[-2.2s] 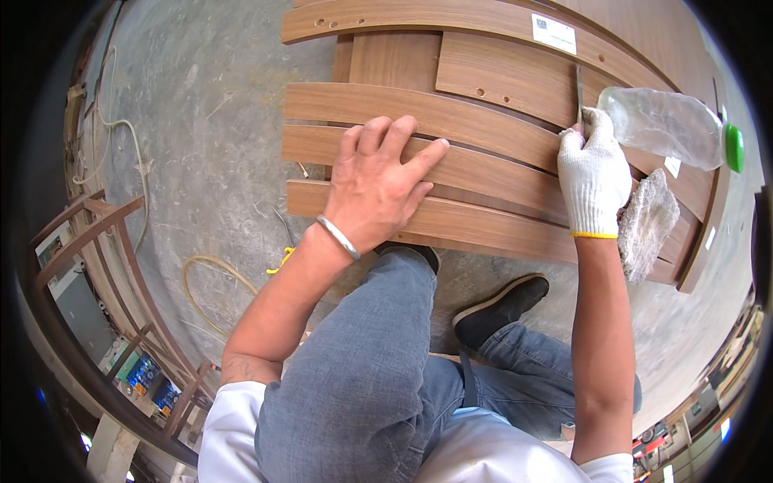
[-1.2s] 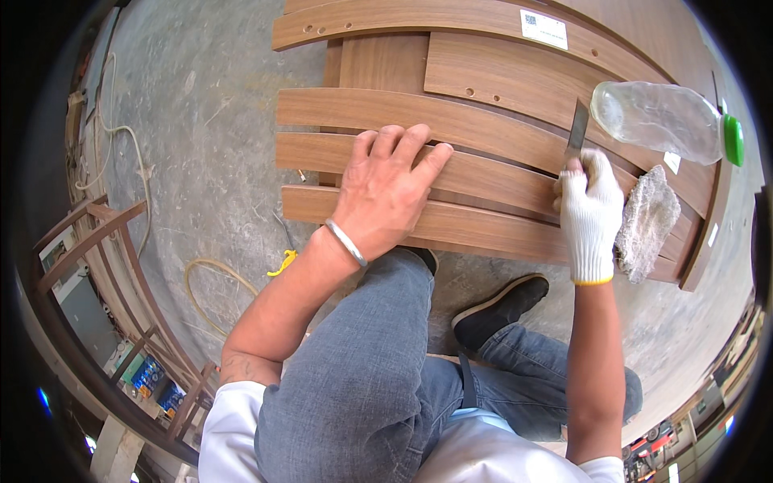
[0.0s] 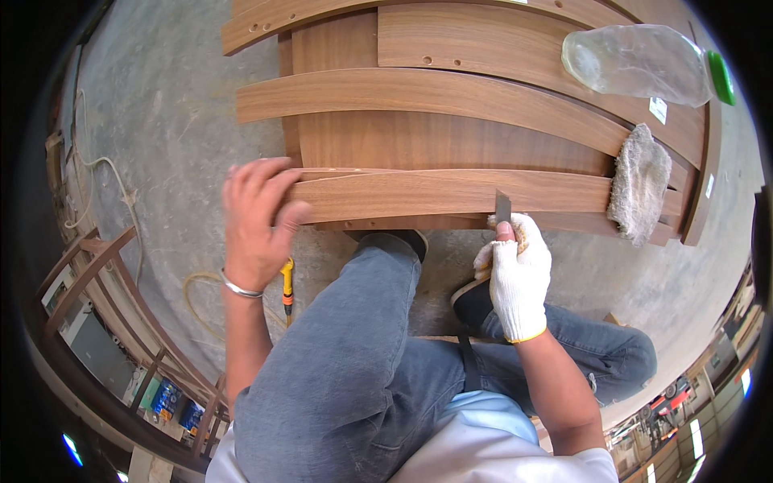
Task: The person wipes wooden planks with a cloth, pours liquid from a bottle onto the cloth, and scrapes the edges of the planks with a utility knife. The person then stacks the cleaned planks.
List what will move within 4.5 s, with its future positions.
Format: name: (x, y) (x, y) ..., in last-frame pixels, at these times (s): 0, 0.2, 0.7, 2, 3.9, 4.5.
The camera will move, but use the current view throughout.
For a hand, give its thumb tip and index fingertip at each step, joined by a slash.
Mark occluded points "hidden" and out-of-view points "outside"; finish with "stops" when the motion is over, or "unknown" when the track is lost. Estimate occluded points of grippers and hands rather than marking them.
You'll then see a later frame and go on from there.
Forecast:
utility knife blade: (502, 210) (509, 209) (439, 208) (513, 196) (525, 200) (524, 199)
left hand: (310, 205)/(293, 170) (250, 189)/(243, 181) (257, 190)/(254, 172) (265, 181)/(270, 172) (268, 181)/(272, 175) (265, 183)/(267, 171)
right hand: (501, 223)/(489, 224) (503, 222)/(493, 225) (437, 224)/(445, 223) (501, 210)/(500, 214) (518, 211)/(516, 215) (515, 209)/(514, 213)

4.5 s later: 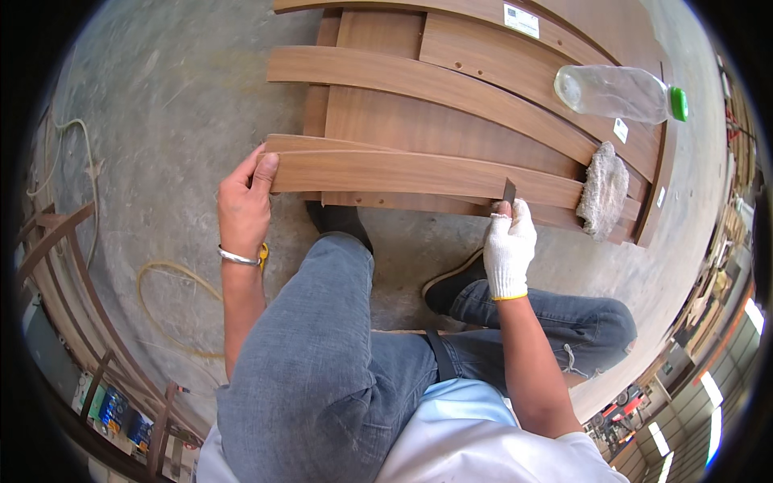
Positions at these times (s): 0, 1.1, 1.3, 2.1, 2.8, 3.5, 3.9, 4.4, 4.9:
utility knife blade: (508, 194) (481, 189) (507, 191) (458, 188) (349, 186) (355, 184) (321, 187) (324, 232) (424, 243)
left hand: (272, 152)/(268, 143) (271, 150)/(268, 143) (272, 149)/(267, 141) (277, 152)/(270, 147) (279, 151)/(276, 144) (279, 151)/(278, 144) (281, 150)/(277, 146) (281, 152)/(274, 146) (351, 202)/(354, 172)
right hand: (501, 201)/(498, 207) (478, 200)/(478, 207) (500, 199)/(497, 206) (450, 199)/(454, 204) (350, 202)/(361, 204) (352, 200)/(363, 200) (320, 204)/(333, 205) (337, 240)/(339, 232) (427, 251)/(426, 238)

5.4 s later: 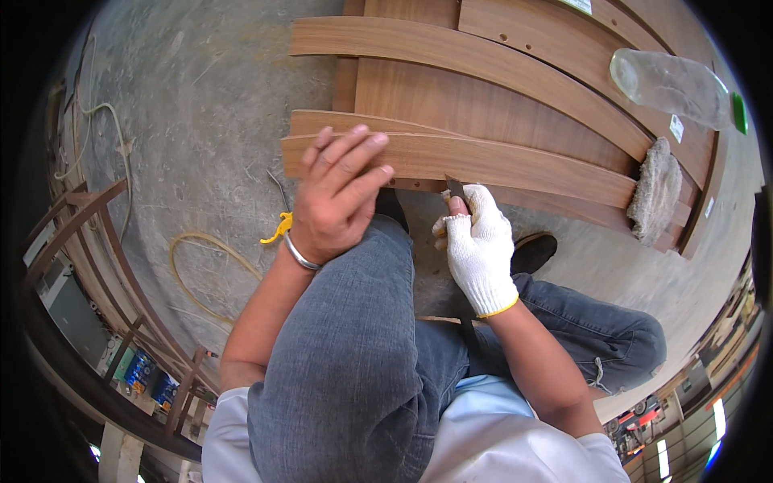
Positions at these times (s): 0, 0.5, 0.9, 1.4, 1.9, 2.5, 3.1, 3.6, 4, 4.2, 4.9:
utility knife blade: (455, 190) (451, 185) (459, 183) (425, 176) (411, 171) (402, 166) (341, 166) (313, 164) (337, 196) (372, 203) (432, 186)
left hand: (368, 186)/(388, 168) (300, 138)/(292, 126) (303, 134)/(296, 145) (306, 134)/(300, 142) (310, 131)/(300, 141) (314, 129)/(300, 141) (315, 126)/(302, 139) (317, 125)/(299, 140) (315, 126)/(300, 140) (315, 132)/(301, 137) (320, 172)/(297, 141)
right hand: (448, 206)/(450, 199) (447, 198)/(453, 184) (454, 196)/(459, 186) (421, 191)/(429, 186) (407, 187)/(417, 184) (399, 181)/(410, 177) (337, 185)/(354, 179) (312, 187)/(326, 182) (338, 207)/(346, 198) (378, 214)/(381, 206) (428, 202)/(432, 193)

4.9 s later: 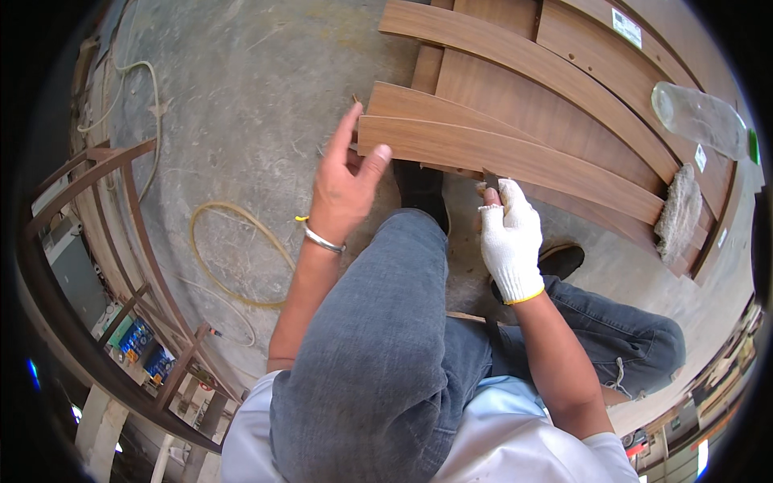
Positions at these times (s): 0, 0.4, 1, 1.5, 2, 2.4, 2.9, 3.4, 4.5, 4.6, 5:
utility knife blade: (490, 180) (440, 168) (442, 158) (439, 157) (436, 156) (412, 153) (392, 152) (377, 154) (556, 245) (558, 244) (613, 213)
narrow brown wooden plank: (531, 162) (534, 162) (532, 157) (532, 159) (528, 159) (527, 158) (528, 159) (529, 158) (549, 166) (546, 165) (564, 170)
left hand: (387, 148)/(365, 116) (371, 120)/(367, 117) (380, 107)/(372, 112) (382, 109)/(372, 115) (385, 111)/(376, 118) (387, 112)/(377, 119) (388, 112)/(377, 120) (386, 110)/(375, 116) (364, 112)/(361, 109) (361, 111)/(357, 109) (425, 129)/(431, 95)
right hand: (486, 194)/(489, 187) (437, 181)/(446, 181) (439, 173)/(448, 166) (432, 172)/(444, 170) (426, 172)/(437, 172) (404, 170)/(420, 171) (384, 172)/(401, 171) (374, 175)/(389, 172) (545, 249)/(551, 242) (548, 251)/(560, 225) (613, 217)/(601, 216)

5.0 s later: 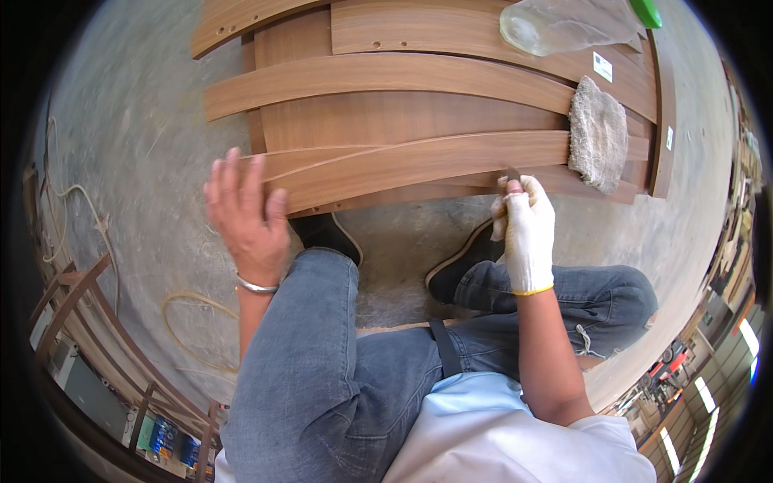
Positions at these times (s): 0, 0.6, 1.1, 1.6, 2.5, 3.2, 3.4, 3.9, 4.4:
utility knife blade: (512, 175) (524, 173) (548, 167) (546, 165) (489, 169) (467, 171) (455, 173) (461, 169) (428, 175)
narrow brown wooden plank: (428, 159) (430, 156) (434, 157) (439, 155) (446, 159) (435, 160) (429, 159) stops
left hand: (276, 187)/(266, 156) (413, 194)/(467, 171) (415, 204)/(446, 189) (405, 195)/(446, 175) (346, 150)/(342, 147) (353, 148)/(347, 146) (354, 148)/(347, 145) (359, 147)/(351, 146) (360, 146)/(353, 147)
right hand: (512, 180)/(500, 184) (521, 180)/(512, 178) (549, 170)/(539, 172) (548, 168)/(537, 175) (489, 180)/(496, 179) (466, 184)/(472, 181) (456, 185)/(464, 183) (459, 183)/(468, 182) (429, 193)/(441, 185)

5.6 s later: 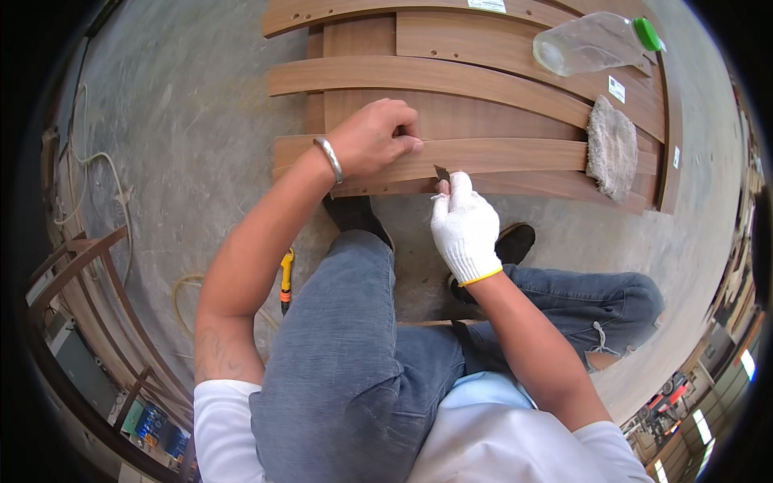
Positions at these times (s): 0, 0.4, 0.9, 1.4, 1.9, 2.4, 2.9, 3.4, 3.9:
utility knife blade: (442, 174) (355, 184) (405, 199) (451, 215) (610, 232) (619, 220) (609, 225) (614, 220) (643, 145)
narrow brown wooden plank: (449, 157) (441, 158) (445, 156) (449, 155) (477, 141) (499, 137) (490, 151) (512, 165) (531, 174)
left hand: (419, 143)/(408, 139) (426, 144)/(410, 138) (422, 138)/(406, 134) (307, 174)/(295, 147) (304, 173)/(294, 140) (400, 150)/(415, 102) (436, 130)/(445, 93) (459, 174)/(492, 134) (494, 185)/(532, 155)
right hand: (440, 184)/(452, 186) (352, 206)/(369, 199) (306, 226)/(311, 224) (450, 224)/(456, 221) (614, 243)/(618, 240) (624, 233)/(625, 222) (613, 238)/(613, 232) (619, 239)/(616, 230) (644, 148)/(634, 150)

